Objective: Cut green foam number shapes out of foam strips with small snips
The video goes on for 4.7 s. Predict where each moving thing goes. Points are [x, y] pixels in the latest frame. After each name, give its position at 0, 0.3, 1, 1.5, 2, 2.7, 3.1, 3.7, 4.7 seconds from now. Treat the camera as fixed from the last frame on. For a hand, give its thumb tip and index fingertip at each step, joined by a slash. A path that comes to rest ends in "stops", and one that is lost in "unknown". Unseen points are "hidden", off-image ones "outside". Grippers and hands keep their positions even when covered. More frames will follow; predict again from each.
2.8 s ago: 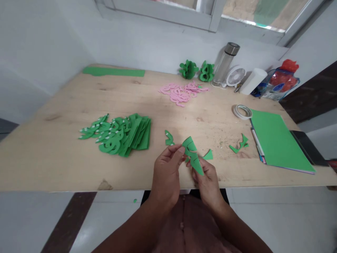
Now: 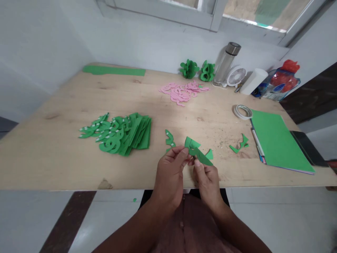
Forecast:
green foam number cutout: [197, 153] [198, 151] [199, 152] [199, 154] [198, 151] [188, 161] [179, 164] [180, 163] [181, 162]
small thread snips: [194, 160] [194, 159] [194, 159] [194, 160] [194, 159] [210, 153] [199, 161] [197, 161] [196, 160]
left hand: [191, 150]/[186, 152] [191, 151]/[186, 153] [191, 151]/[186, 153] [191, 151]/[185, 153] [191, 150]/[185, 152] [183, 152]/[179, 150] [185, 153]/[185, 151] [188, 154]/[190, 150] [188, 151]/[192, 148]
right hand: [194, 159]/[194, 176] [195, 159]/[194, 175] [196, 160]/[191, 171] [196, 160]/[187, 171] [195, 160]/[188, 169] [212, 154]/[204, 163] [203, 161]/[201, 173] [201, 162]/[198, 173] [200, 160]/[197, 172]

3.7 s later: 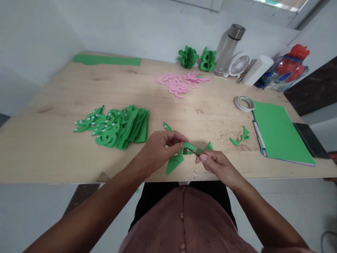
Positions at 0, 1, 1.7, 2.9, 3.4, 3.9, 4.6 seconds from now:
green foam number cutout: [178, 156] [179, 156] [181, 156] [180, 156] [182, 155] [188, 154] [189, 151]
small thread snips: [196, 154] [195, 153] [195, 152] [194, 153] [207, 145] [207, 141] [210, 134]
left hand: [187, 147]/[189, 143] [187, 144]/[191, 141] [185, 144]/[189, 140] [186, 144]/[189, 141] [186, 144]/[187, 140] [191, 153]/[190, 152] [187, 154]/[185, 158]
right hand: [200, 155]/[197, 166] [200, 153]/[196, 165] [199, 152]/[195, 165] [198, 153]/[196, 166] [209, 147]/[200, 155] [197, 146]/[200, 153] [198, 140]/[201, 145]

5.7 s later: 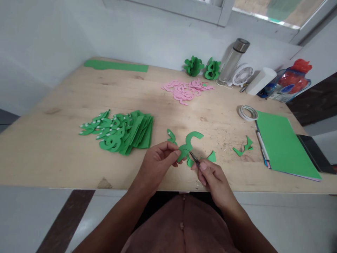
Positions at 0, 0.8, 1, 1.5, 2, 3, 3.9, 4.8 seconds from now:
green foam number cutout: [187, 146] [192, 148] stops

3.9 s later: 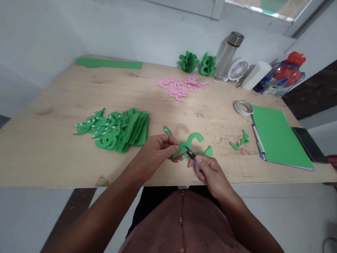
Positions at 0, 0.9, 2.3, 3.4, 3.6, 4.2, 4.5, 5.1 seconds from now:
green foam number cutout: [188, 144] [187, 144] [186, 141] [176, 128] [179, 129] [184, 130] stops
small thread snips: [192, 157] [192, 156] [196, 155] [190, 148] stops
left hand: [183, 148]/[179, 150] [183, 148]/[178, 151] [182, 145]/[177, 148] [180, 139]/[175, 142] [182, 140]/[178, 143] [187, 140]/[182, 144] stops
right hand: [195, 154]/[189, 170] [195, 155]/[189, 168] [200, 155]/[191, 166] [194, 149]/[186, 160] stops

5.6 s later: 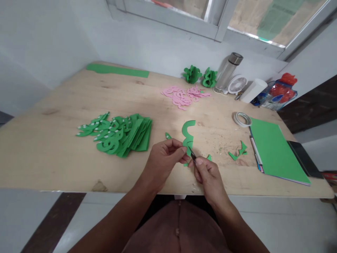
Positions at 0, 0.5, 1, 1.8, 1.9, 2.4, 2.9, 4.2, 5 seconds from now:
green foam number cutout: [188, 138] [188, 139] [188, 140] [189, 142] [189, 142] [189, 141] [188, 143] [187, 144] [182, 144]
small thread snips: [193, 157] [193, 157] [194, 159] [193, 159] [193, 159] [193, 158] [192, 159] [193, 160] [194, 163]
right hand: [197, 157]/[189, 170] [196, 157]/[189, 170] [196, 159]/[189, 172] [196, 159]/[189, 172] [196, 159]/[189, 172] [196, 159]/[188, 172] [194, 161]/[188, 173] [195, 160]/[189, 173] [199, 165]/[192, 177]

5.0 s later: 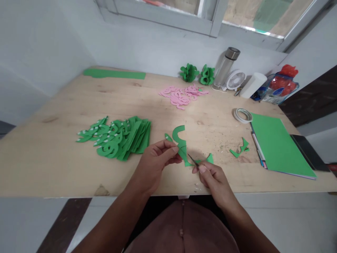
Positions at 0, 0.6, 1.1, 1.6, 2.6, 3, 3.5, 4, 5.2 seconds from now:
green foam number cutout: [181, 144] [183, 152] [182, 156] [183, 157] [183, 157] [184, 158] [186, 160] [186, 163] [186, 164]
small thread snips: [195, 163] [195, 164] [192, 167] [198, 164] [192, 168] [192, 169] [193, 171] [192, 171] [193, 174]
left hand: [182, 148]/[178, 151] [183, 156]/[179, 158] [182, 161]/[178, 162] [182, 161]/[178, 163] [181, 161]/[178, 164] [182, 163]/[177, 166] [184, 164]/[180, 167] [184, 168]/[181, 170] [183, 169]/[179, 170]
right hand: [199, 164]/[193, 176] [199, 165]/[194, 178] [197, 170]/[195, 182] [202, 167]/[196, 178] [193, 172]/[193, 184] [196, 173]/[194, 185] [197, 169]/[193, 186] [196, 169]/[193, 187] [195, 170]/[192, 189]

